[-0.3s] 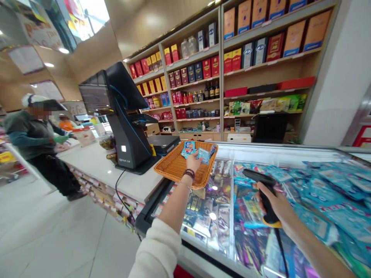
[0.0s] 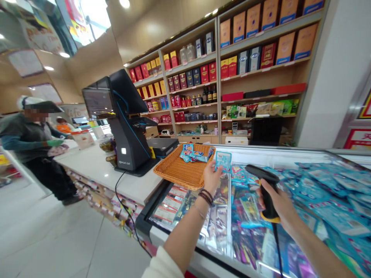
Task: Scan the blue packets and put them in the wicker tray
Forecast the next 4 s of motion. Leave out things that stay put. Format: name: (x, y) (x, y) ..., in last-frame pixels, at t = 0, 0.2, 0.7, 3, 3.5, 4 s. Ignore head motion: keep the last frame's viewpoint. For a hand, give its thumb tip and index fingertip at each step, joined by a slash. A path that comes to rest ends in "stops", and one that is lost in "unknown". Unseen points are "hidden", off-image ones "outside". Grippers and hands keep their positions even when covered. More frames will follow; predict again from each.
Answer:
black and yellow barcode scanner: (267, 190) (270, 193) (262, 195) (258, 183) (252, 189) (255, 188)
right hand: (256, 179)/(257, 184) (260, 181)/(260, 187) (251, 186)/(255, 201) (247, 173)/(252, 182) (245, 179)/(246, 187) (246, 178)/(248, 187)

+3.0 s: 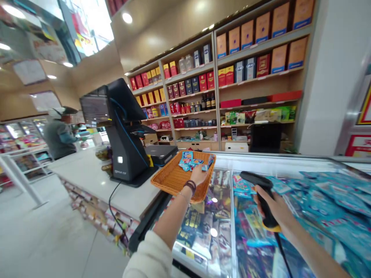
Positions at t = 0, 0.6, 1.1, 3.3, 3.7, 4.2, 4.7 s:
black and yellow barcode scanner: (264, 197) (257, 203) (260, 203) (255, 213) (291, 206) outside outside
small blue packet: hidden hidden (194, 175) (231, 189) (239, 192) (307, 180) hidden
left hand: (208, 172)/(207, 165) (204, 171)/(203, 162) (190, 182)/(196, 177) (228, 187)/(226, 187) (235, 188)/(231, 187) (307, 181)/(295, 173) (264, 172)/(263, 164)
right hand: (251, 186)/(257, 195) (249, 191)/(250, 201) (251, 191)/(253, 200) (251, 220)/(254, 222) (279, 205)/(290, 219) outside outside

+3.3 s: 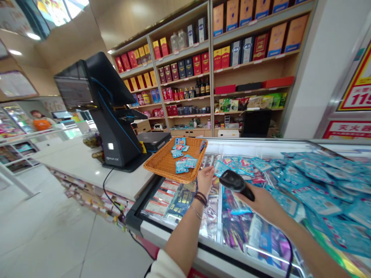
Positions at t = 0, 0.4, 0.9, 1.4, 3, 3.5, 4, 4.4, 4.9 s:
black and yellow barcode scanner: (239, 186) (269, 179) outside (358, 186) (259, 181) (251, 185) (251, 185) (254, 185) outside
small blue packet: (220, 169) (227, 171) (286, 158) hidden hidden hidden hidden hidden hidden
small blue packet: (190, 162) (190, 162) (190, 162) (190, 162) (221, 158) (226, 167) (225, 166) (224, 166) (235, 164)
left hand: (217, 167)/(216, 167) (224, 168)/(220, 168) (285, 158)/(277, 153) (250, 153)/(250, 145) (224, 162)/(221, 161) (224, 171)/(223, 168) unknown
right hand: (235, 192)/(238, 193) (260, 178)/(267, 189) outside (335, 171)/(339, 187) (251, 172)/(250, 177) (242, 178)/(248, 192) (242, 179)/(245, 193) (245, 177)/(248, 190) (354, 178)/(358, 191)

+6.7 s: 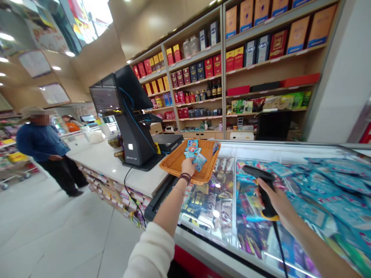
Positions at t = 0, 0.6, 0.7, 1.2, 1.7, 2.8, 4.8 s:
black and yellow barcode scanner: (265, 188) (271, 189) (268, 190) (264, 191) (265, 191) outside (271, 191)
small blue packet: (199, 161) (239, 169) (236, 168) (238, 170) (236, 169) (356, 164) hidden
small blue packet: (199, 161) (199, 161) (199, 161) (199, 161) (199, 161) (199, 161) (237, 165)
left hand: (199, 157)/(196, 154) (239, 174)/(235, 171) (237, 174)/(233, 171) (236, 176)/(234, 173) (237, 175)/(233, 172) (353, 166)/(333, 156) (238, 169)/(237, 175)
right hand: (255, 178)/(257, 184) (262, 179)/(260, 185) (260, 179)/(258, 186) (257, 182)/(258, 191) (257, 180)/(257, 189) outside (263, 179)/(262, 187)

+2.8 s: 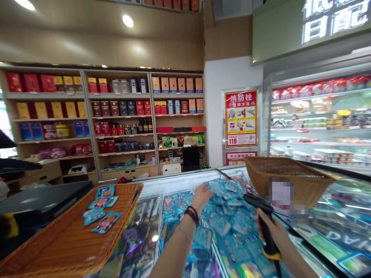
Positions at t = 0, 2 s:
black and yellow barcode scanner: (264, 220) (177, 234)
small blue packet: (106, 222) (151, 214)
left hand: (216, 189)/(210, 183) (153, 218)/(154, 226)
right hand: (253, 209)/(256, 216) (169, 224)/(172, 233)

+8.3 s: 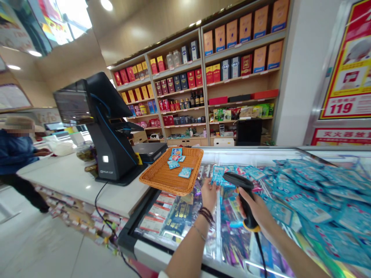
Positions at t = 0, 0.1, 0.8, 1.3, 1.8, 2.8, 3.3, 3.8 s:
black and yellow barcode scanner: (245, 197) (245, 197) (312, 194) outside (306, 193) (237, 196) (248, 192) (248, 195)
small blue packet: (218, 176) (218, 176) (220, 172) (299, 166) hidden hidden hidden hidden
small blue packet: (185, 172) (185, 172) (185, 172) (185, 172) (185, 172) hidden hidden (215, 173)
left hand: (218, 180)/(215, 181) (218, 180)/(215, 180) (223, 176)/(218, 178) (294, 166)/(285, 167) (224, 160)/(223, 154) unknown
right hand: (237, 187)/(239, 199) (238, 187)/(239, 198) (299, 178)/(299, 187) outside (294, 180)/(294, 189) (228, 186)/(232, 193) (239, 182)/(240, 189) (237, 187)/(241, 195)

